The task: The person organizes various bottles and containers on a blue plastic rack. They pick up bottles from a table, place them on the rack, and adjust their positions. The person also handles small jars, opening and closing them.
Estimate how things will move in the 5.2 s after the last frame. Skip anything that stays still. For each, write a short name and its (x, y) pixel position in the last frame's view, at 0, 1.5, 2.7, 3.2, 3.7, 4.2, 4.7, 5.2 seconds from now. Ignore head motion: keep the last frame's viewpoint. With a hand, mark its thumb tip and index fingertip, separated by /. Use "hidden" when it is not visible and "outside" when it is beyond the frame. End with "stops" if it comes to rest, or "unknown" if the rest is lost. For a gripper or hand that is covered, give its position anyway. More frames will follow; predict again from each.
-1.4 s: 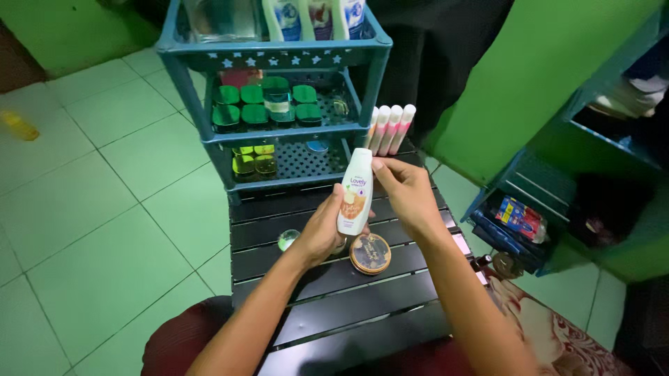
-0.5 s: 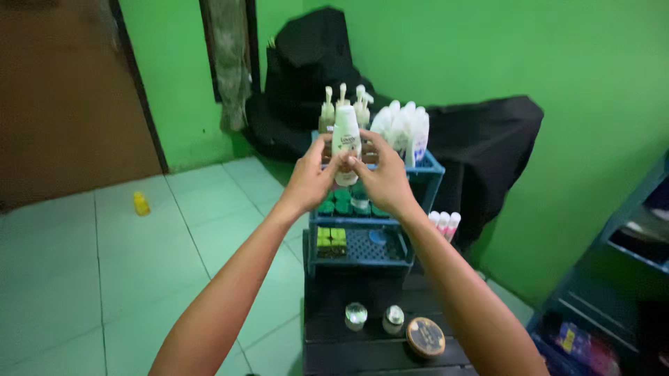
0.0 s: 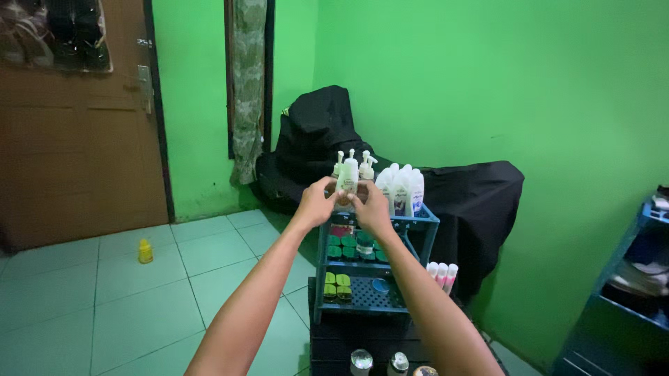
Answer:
pink Hand & Body lotion bottle: (450, 279) (450, 279) (450, 279) (450, 279) (451, 287) (456, 293) (462, 314) (431, 329)
left hand: (342, 193)/(339, 185) (339, 203)/(335, 195) (414, 276)/(408, 262) (452, 338)/(445, 314) (454, 327)/(445, 304) (457, 326)/(450, 304) (456, 334)/(444, 313) (421, 318)/(433, 326)
right hand: (348, 195)/(354, 185) (350, 202)/(355, 196) (416, 269)/(425, 257) (458, 323)/(467, 311) (449, 295)/(451, 273) (452, 291)/(460, 287) (458, 302)/(468, 298) (438, 318)/(432, 317)

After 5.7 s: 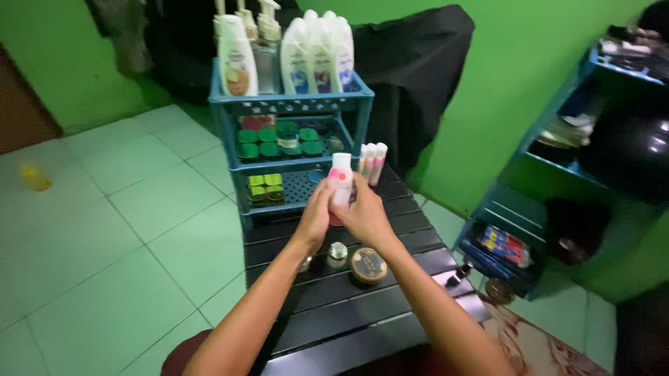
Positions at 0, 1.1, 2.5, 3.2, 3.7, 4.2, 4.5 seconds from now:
pink Hand & Body lotion bottle: (340, 188) (284, 68) (269, 84) stops
left hand: (331, 184)/(344, 176) (259, 69)/(262, 60) (261, 146)/(258, 136) (256, 238)/(248, 223) (274, 268)/(265, 251) (362, 245)/(355, 225) (385, 224)/(378, 204)
right hand: (330, 200)/(345, 174) (275, 83)/(300, 62) (266, 151)/(290, 127) (256, 238)/(267, 211) (277, 272)/(286, 242) (362, 254)/(372, 225) (391, 200)/(407, 180)

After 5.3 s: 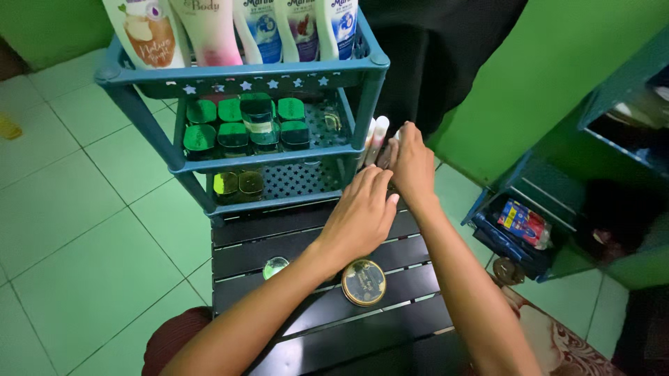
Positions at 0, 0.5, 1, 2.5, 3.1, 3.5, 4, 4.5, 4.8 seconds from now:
pink Hand & Body lotion bottle: (391, 149) (412, 167) (355, 223) outside outside outside outside outside outside
left hand: (396, 200)/(388, 174) (388, 209)/(380, 181) (358, 230)/(364, 211) (202, 43)/(213, 19) (231, 60)/(239, 33) (242, 55)/(243, 32) (249, 46)/(242, 8) (260, 90)/(258, 62) (325, 175)/(321, 153)
right hand: (394, 141)/(403, 128) (418, 151)/(433, 140) (365, 184)/(368, 177) (285, 2)/outside (273, 29)/(291, 0) (274, 22)/outside (277, 21)/outside (296, 48)/outside (336, 168)/(367, 137)

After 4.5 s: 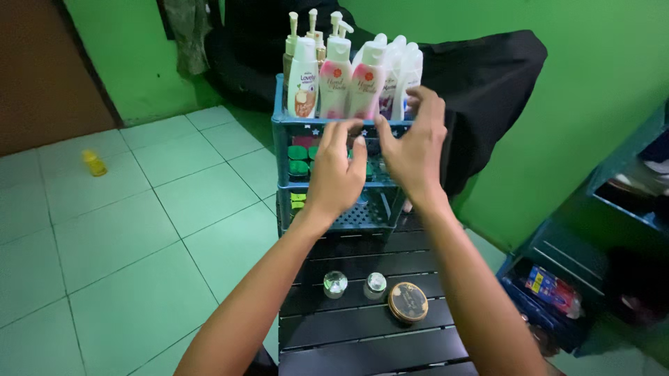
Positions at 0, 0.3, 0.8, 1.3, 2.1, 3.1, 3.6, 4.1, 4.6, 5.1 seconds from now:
pink Hand & Body lotion bottle: (408, 206) (408, 206) (408, 206) (422, 178) (447, 203) (403, 185) (417, 65) (398, 70) (391, 75) (393, 84)
left hand: (360, 140)/(359, 124) (386, 205)/(384, 189) (416, 238)/(415, 222) (425, 221)/(419, 190) (431, 227)/(420, 200) (385, 199)/(392, 182) (371, 123)/(369, 100) (372, 116)/(373, 96) (374, 119)/(375, 101) (383, 167)/(381, 143)
right hand: (381, 118)/(412, 91) (392, 202)/(419, 181) (417, 230)/(435, 214) (414, 195)/(421, 164) (438, 197)/(452, 189) (388, 207)/(407, 179) (391, 94)/(424, 60) (382, 101)/(409, 69) (376, 105)/(411, 63) (397, 147)/(437, 117)

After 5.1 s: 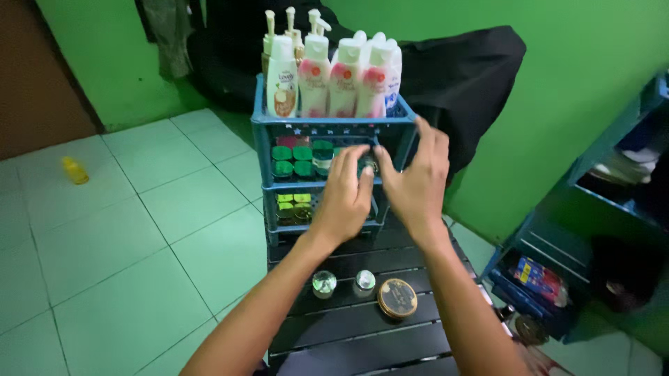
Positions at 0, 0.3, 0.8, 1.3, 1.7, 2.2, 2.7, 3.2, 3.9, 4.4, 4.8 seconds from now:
orange Hand & Body lotion bottle: (396, 187) (396, 187) (396, 187) (395, 190) (424, 206) (402, 228) (395, 209) (426, 76) (405, 87) (401, 103) (401, 103)
left hand: (368, 171)/(365, 148) (387, 226)/(387, 209) (412, 228)/(404, 211) (419, 225)/(402, 199) (415, 227)/(407, 206) (380, 229)/(403, 239) (376, 219)/(385, 209) (368, 137)/(368, 117) (380, 132)/(372, 115) (376, 168)/(367, 149) (386, 261)/(383, 243)
right hand: (381, 150)/(418, 121) (395, 224)/(421, 202) (407, 202)/(413, 187) (390, 185)/(393, 170) (426, 193)/(434, 186) (408, 221)/(403, 209) (383, 221)/(394, 198) (403, 96)/(433, 63) (389, 113)/(407, 88) (401, 145)/(436, 115) (400, 258)/(419, 239)

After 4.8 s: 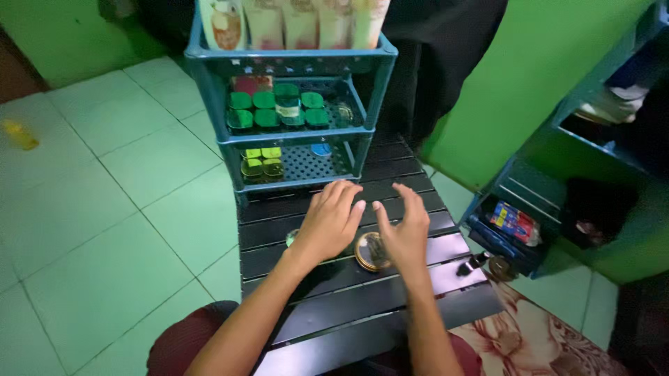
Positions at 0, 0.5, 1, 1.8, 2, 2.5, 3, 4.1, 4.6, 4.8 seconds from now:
small frosted glass jar: (340, 239) (340, 239) (340, 239) (341, 240) (334, 236) (291, 233) (274, 230) (263, 231) (279, 225) (280, 229)
small round silver jar lid: (341, 232) (341, 232) (341, 232) (341, 235) (338, 229) (295, 226) (281, 228) (326, 224) stops
left hand: (361, 207)/(358, 190) (329, 224)/(322, 200) (311, 241)/(306, 216) (307, 252)/(299, 221) (303, 242)/(298, 216) (295, 234)/(292, 217) (263, 213)/(282, 225) (262, 208)/(278, 230) (262, 208)/(284, 221) (264, 208)/(291, 221)
right hand: (376, 204)/(396, 183) (378, 230)/(390, 212) (364, 241)/(372, 218) (334, 250)/(344, 223) (332, 243)/(341, 220) (309, 219)/(308, 228) (286, 215)/(293, 217) (340, 234)/(335, 207) (354, 226)/(337, 206) (352, 227)/(334, 209)

